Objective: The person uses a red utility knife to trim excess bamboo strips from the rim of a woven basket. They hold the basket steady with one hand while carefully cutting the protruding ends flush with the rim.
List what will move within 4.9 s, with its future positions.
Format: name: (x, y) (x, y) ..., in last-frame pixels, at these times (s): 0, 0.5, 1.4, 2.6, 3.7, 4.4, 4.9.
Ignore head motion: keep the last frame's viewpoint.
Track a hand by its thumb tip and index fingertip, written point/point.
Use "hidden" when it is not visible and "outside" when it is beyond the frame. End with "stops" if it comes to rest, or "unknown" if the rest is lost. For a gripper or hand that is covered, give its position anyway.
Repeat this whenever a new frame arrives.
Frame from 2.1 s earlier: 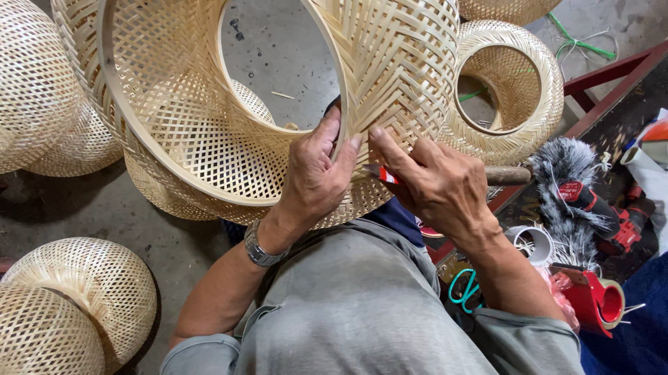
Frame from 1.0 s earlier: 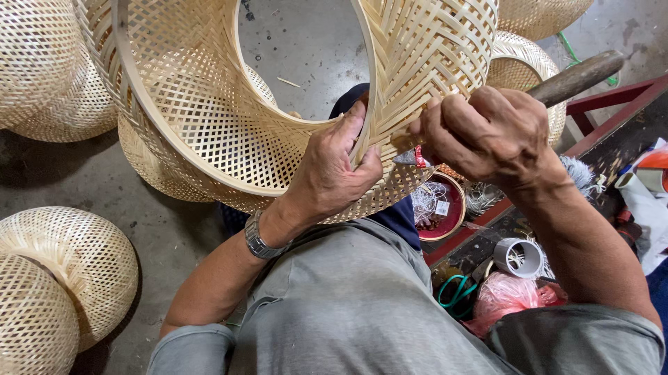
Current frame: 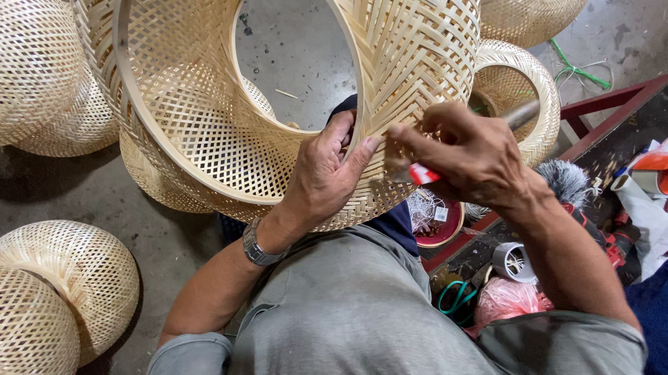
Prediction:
large woven bamboo basket: (263, 120) (268, 114) (231, 97) (224, 105) (239, 121) stops
red-taped knife with long handle: (464, 146) (470, 150) (448, 105) (457, 152) (471, 165) (472, 168) (460, 170)
left hand: (375, 141)/(375, 121) (372, 125)/(382, 106) (357, 127)/(361, 94) (368, 129)/(365, 115) (370, 130)/(367, 113) (370, 135)/(368, 117) (368, 135)/(369, 118)
right hand: (408, 148)/(393, 125) (388, 170)/(394, 115) (419, 120)/(437, 48) (448, 148)/(448, 109) (397, 159)/(407, 118) (403, 158)/(410, 117) (394, 158)/(404, 118)

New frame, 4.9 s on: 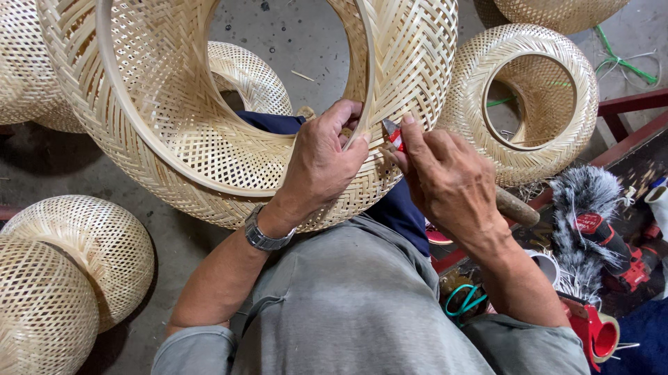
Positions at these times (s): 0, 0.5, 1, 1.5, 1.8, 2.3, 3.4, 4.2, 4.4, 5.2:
large woven bamboo basket: (232, 115) (231, 116) (231, 116) (233, 118) (232, 119) (234, 118) (232, 117) (233, 115) (235, 115) (261, 90)
red-taped knife with long handle: (459, 174) (451, 165) (476, 157) (451, 149) (449, 147) (456, 142) (423, 130) (465, 128) (458, 134) (456, 117)
left hand: (366, 133)/(369, 116) (365, 133)/(368, 108) (365, 134)/(367, 103) (366, 135)/(366, 104) (366, 136)/(367, 106) (367, 136)/(370, 107) (366, 138)/(371, 98) (370, 132)/(365, 99) (373, 128)/(365, 109) outside
right hand: (392, 157)/(404, 117) (388, 155)/(395, 118) (398, 153)/(414, 108) (401, 152)/(401, 118) (399, 153)/(400, 116) (398, 150)/(394, 118) (390, 150)/(385, 123) (421, 119)/(442, 94) (413, 126)/(450, 90) (398, 124)/(459, 75)

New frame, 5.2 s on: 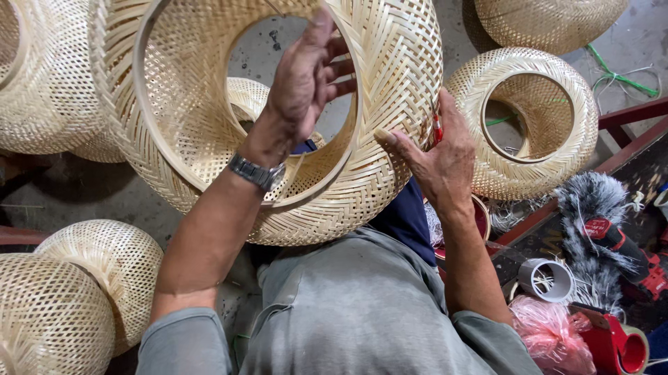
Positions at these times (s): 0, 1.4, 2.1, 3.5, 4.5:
large woven bamboo basket: (256, 115) (241, 96) (254, 98) (278, 121) (276, 124)
red-taped knife with long handle: (438, 129) (414, 185) (423, 187) (419, 187) (459, 178)
left hand: (322, 23)/(350, 29) (354, 90)/(358, 69) (321, 50)/(366, 42) (359, 91)/(371, 57) (390, 138)/(353, 61)
right hand: (385, 138)/(438, 91) (377, 174)/(420, 134) (389, 176)/(421, 143) (385, 183)/(404, 140) (398, 171)/(402, 132)

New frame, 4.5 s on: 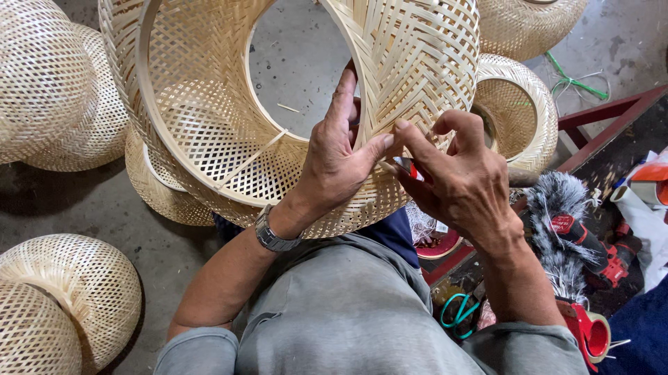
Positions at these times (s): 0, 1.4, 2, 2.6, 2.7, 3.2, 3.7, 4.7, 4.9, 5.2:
large woven bamboo basket: (273, 120) (285, 117) (179, 104) (162, 119) (155, 121) (155, 125) (157, 123) (147, 138) stops
red-taped knife with long handle: (459, 173) (491, 108) (426, 109) (384, 121) (386, 139) (378, 131) (399, 179) (402, 133) (401, 132) (408, 131)
left hand: (390, 134)/(353, 55) (348, 101)/(367, 88) (304, 42)/(320, 30) (255, 74)/(270, 62) (256, 73)/(271, 64) (281, 110)/(267, 86) (300, 119)/(291, 108) (309, 124)/(301, 110) (308, 126)/(301, 110) (308, 125)/(298, 101)
right hand: (398, 167)/(403, 127) (427, 132)/(500, 43) (377, 120)/(423, 32) (371, 120)/(382, 69) (379, 135)/(371, 99) (340, 142)/(371, 77) (400, 139)/(384, 134) (344, 140)/(347, 92) (339, 140)/(342, 92) (339, 142)/(339, 92)

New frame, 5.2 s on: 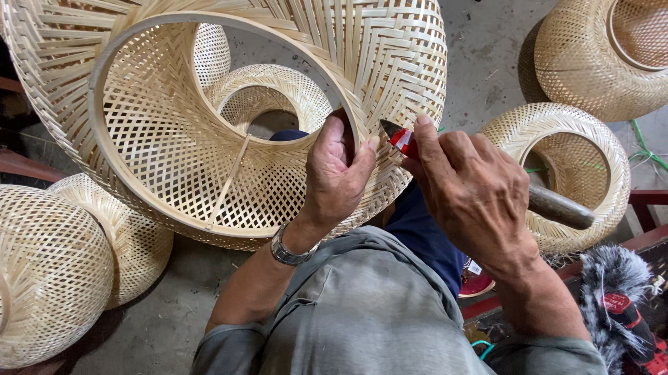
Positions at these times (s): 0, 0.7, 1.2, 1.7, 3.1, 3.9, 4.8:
red-taped knife with long handle: (482, 173) (484, 177) (491, 175) (477, 168) (479, 171) (493, 189) (496, 172)
left hand: (376, 139)/(373, 114) (378, 144)/(378, 115) (378, 144)/(378, 118) (378, 143)/(376, 120) (373, 140)/(374, 116) (381, 143)/(379, 123) (381, 144)/(381, 134)
right hand: (403, 164)/(420, 116) (411, 166)/(425, 124) (413, 166)/(422, 120) (407, 164)/(417, 118) (405, 168)/(406, 120) (411, 177)/(418, 124) (413, 165)/(406, 135)

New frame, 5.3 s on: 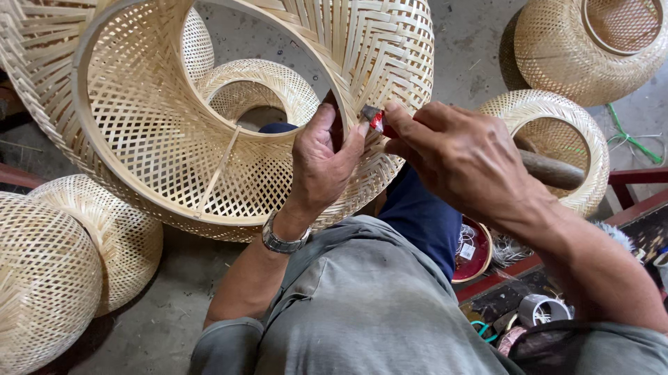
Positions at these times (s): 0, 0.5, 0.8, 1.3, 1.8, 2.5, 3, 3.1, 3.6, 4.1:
large woven bamboo basket: (213, 109) (212, 112) (222, 112) (224, 116) (224, 117) (228, 116) (232, 117) stops
red-taped knife with long handle: (470, 147) (480, 147) (463, 148) (450, 147) (432, 164) (432, 168) (442, 161) (445, 158) (444, 158) (441, 165)
left hand: (365, 126)/(366, 108) (363, 123)/(365, 107) (360, 128)/(364, 105) (358, 134)/(361, 102) (356, 134)/(355, 103) (359, 144)/(361, 105) (363, 147)/(367, 111) (364, 147)/(367, 109) (364, 150)/(368, 107) (367, 153)/(366, 107)
right hand: (391, 150)/(385, 115) (388, 143)/(382, 119) (399, 152)/(389, 117) (373, 173)/(362, 109) (388, 180)/(376, 126) (384, 177)/(373, 125) (387, 170)/(374, 123) (387, 166)/(375, 124) (383, 167)/(373, 134) (388, 182)/(380, 141)

